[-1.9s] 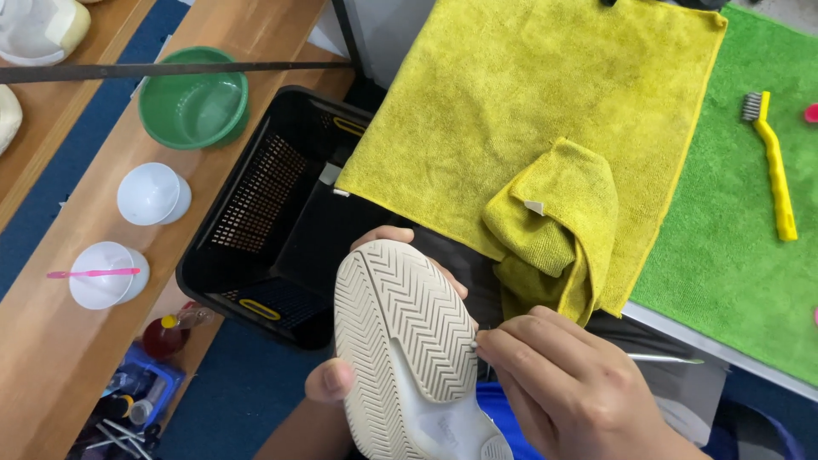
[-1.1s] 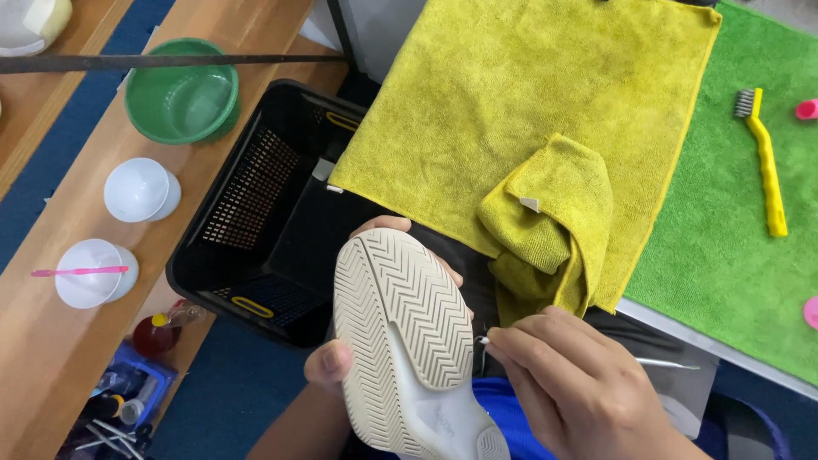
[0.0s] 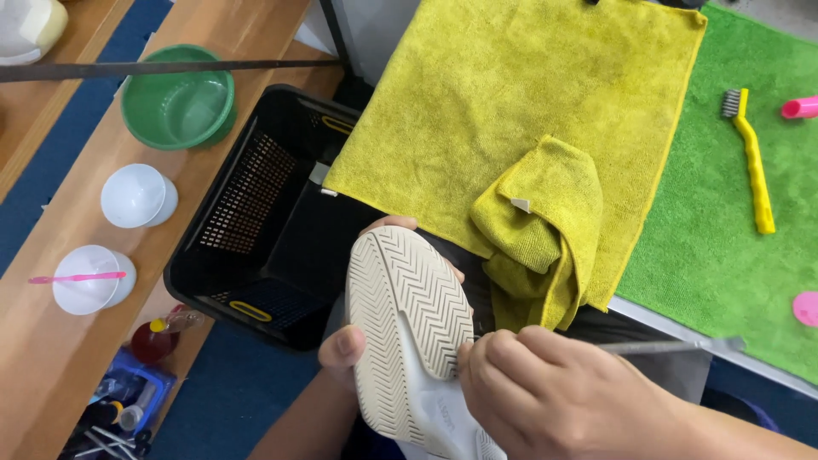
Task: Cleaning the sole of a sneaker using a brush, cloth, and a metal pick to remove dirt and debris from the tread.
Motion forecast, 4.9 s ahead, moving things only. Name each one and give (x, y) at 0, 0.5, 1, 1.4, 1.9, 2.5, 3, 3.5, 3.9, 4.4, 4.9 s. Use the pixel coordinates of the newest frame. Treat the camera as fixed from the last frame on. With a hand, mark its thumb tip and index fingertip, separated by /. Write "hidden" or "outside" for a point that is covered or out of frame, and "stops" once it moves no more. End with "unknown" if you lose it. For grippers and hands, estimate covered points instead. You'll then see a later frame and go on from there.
metal pick: (607, 348) (577, 341) (584, 357) hidden hidden hidden hidden hidden (584, 363) hidden hidden
small white cotton wad: hidden (471, 347) (476, 342) (480, 339) hidden hidden hidden hidden (545, 351) (515, 342) (482, 331)
right hand: (460, 366)/(472, 352) (488, 353)/(477, 342) (483, 353)/(470, 337) (493, 346)/(486, 340) (514, 352)/(495, 351) (533, 368)/(523, 389) (538, 384)/(531, 350) (549, 366)/(536, 382) (549, 357)/(530, 354) (490, 346)/(476, 322) (495, 340)/(475, 325)

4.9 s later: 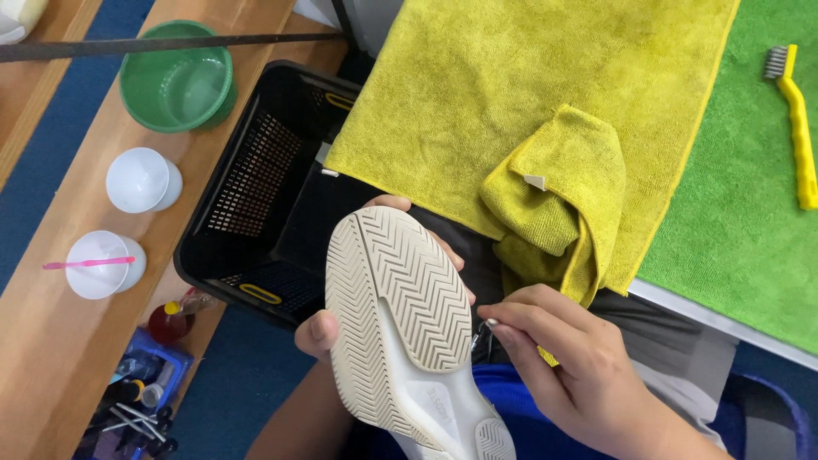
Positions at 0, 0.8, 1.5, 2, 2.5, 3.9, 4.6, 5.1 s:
white sneaker: hidden (412, 359) (412, 358) (424, 354) (413, 363) (421, 351) (424, 354) (429, 346)
metal pick: hidden (614, 337) (605, 326) (619, 338) (603, 331) (614, 332) (614, 334) (634, 322)
right hand: (505, 332)/(484, 316) (501, 325)/(473, 322) (503, 330)/(490, 315) (505, 333)/(488, 319) (504, 331)/(487, 321) (506, 333)/(491, 321) (508, 342)/(500, 324) (477, 360)/(482, 328)

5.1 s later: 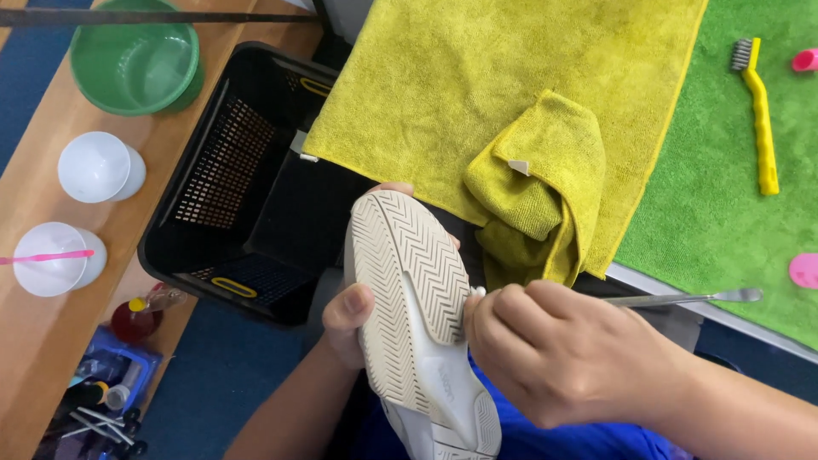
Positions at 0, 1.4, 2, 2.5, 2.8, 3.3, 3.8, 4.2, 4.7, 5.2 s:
white sneaker: (415, 332) (411, 331) (416, 330) (385, 347) (388, 345) (393, 336) (404, 329) (403, 325) (415, 327) (416, 331)
metal pick: (620, 302) (600, 303) (591, 296) (577, 350) (570, 378) hidden hidden hidden (575, 385) (583, 399)
small white cotton wad: (478, 293) (471, 304) (524, 315) (562, 323) (618, 332) (603, 341) (590, 349) (530, 363) hidden hidden
left hand: (365, 294)/(400, 192) (356, 282)/(397, 188) (367, 296)/(404, 190) (322, 299)/(388, 201) (308, 290)/(383, 196) (311, 272)/(385, 193) (329, 238)/(400, 185) (339, 230)/(404, 184) (355, 231)/(401, 187) (374, 240)/(403, 201)
right hand: (465, 345)/(470, 313) (460, 349)/(464, 321) (493, 313)/(472, 312) (577, 317)/(558, 302) (634, 330)/(608, 337) (623, 351)/(596, 367) (610, 357)/(566, 310) (534, 374)/(529, 360) (492, 416)/(486, 399) (474, 420)/(465, 405)

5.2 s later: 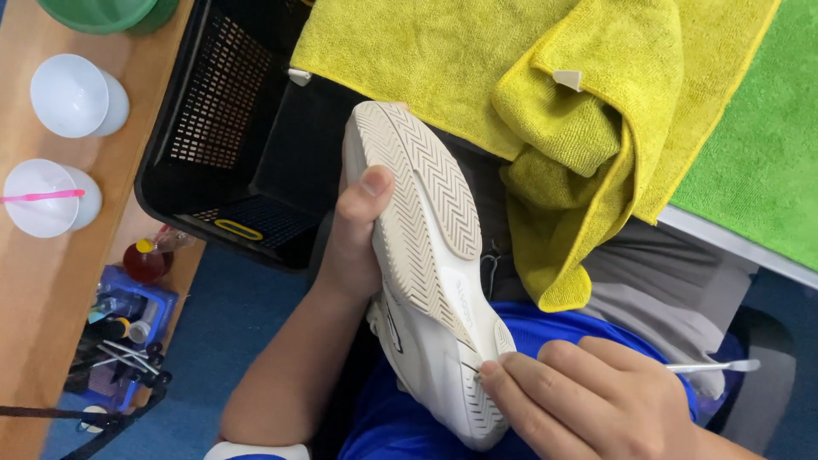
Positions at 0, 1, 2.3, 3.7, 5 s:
white sneaker: (432, 281) (442, 286) (418, 280) outside outside
metal pick: (639, 369) (626, 369) hidden hidden (723, 351)
small white cotton wad: hidden hidden (631, 337) (746, 275) (729, 283)
left hand: (382, 172)/(418, 124) (413, 183)/(418, 138) (331, 175)/(394, 121) outside (786, 298)/(779, 263)
right hand: (501, 385)/(490, 368) (504, 415)/(488, 389) (638, 330)/(620, 311) (689, 279)/(688, 247) (722, 292)/(706, 299)

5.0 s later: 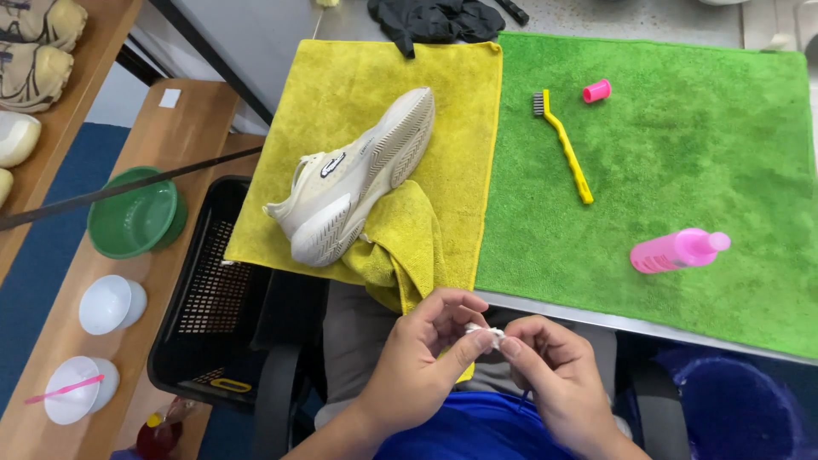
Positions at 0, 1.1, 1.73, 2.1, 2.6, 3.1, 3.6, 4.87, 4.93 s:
small white cotton wad: (487, 335) (500, 338) (543, 337) (572, 335) (600, 330) (705, 306) (700, 295) (684, 300) (676, 299)
pink bottle: (675, 250) (675, 250) (675, 250) (675, 250) (675, 250) (676, 248) (646, 262) (593, 234) (591, 228)
left hand: (489, 336)/(486, 314) (491, 327)/(481, 317) (533, 340)/(547, 328) (569, 327)/(573, 324) (603, 320)/(601, 327) (711, 276)/(702, 223) (658, 261)/(671, 232) (608, 255)/(616, 193) (604, 251)/(604, 185)
right hand: (507, 343)/(505, 351) (527, 354)/(491, 309) (535, 349)/(522, 332) (571, 346)/(569, 335) (599, 339)/(601, 305) (705, 309)/(702, 298) (700, 299)/(703, 287) (689, 297)/(691, 295) (680, 295)/(679, 291)

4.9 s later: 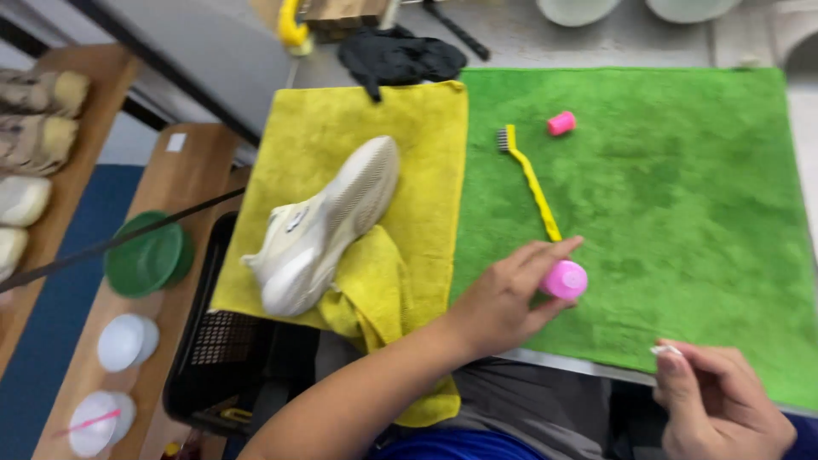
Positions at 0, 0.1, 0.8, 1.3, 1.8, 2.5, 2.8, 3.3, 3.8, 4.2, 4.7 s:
white sneaker: (326, 227) (326, 227) (325, 213) (255, 205) outside (222, 440) (223, 442) (250, 450) (243, 454) (257, 455) outside
metal pick: hidden hidden hidden hidden hidden (328, 370) (321, 376) (337, 397) (356, 389) (367, 432) (340, 403)
small white cotton wad: (665, 350) (660, 345) (723, 359) (620, 379) (460, 410) (256, 387) (249, 388) hidden hidden hidden (261, 421)
left hand: (575, 303)/(580, 239) (570, 300)/(568, 231) (297, 298)/(269, 242) (244, 266)/(166, 200) outside/(201, 396) outside/(217, 367) outside/(206, 376) outside/(221, 377) outside/(218, 377) outside/(226, 388) outside/(184, 420)
right hand: (669, 347)/(673, 344) (663, 342)/(664, 337) (720, 362)/(714, 348) (729, 262)/(725, 260) (464, 402)/(453, 394) (272, 400)/(261, 382) (261, 402)/(258, 384) (257, 416)/(275, 410) (278, 427)/(284, 399) (285, 431)/(286, 416) (275, 429)/(267, 413)

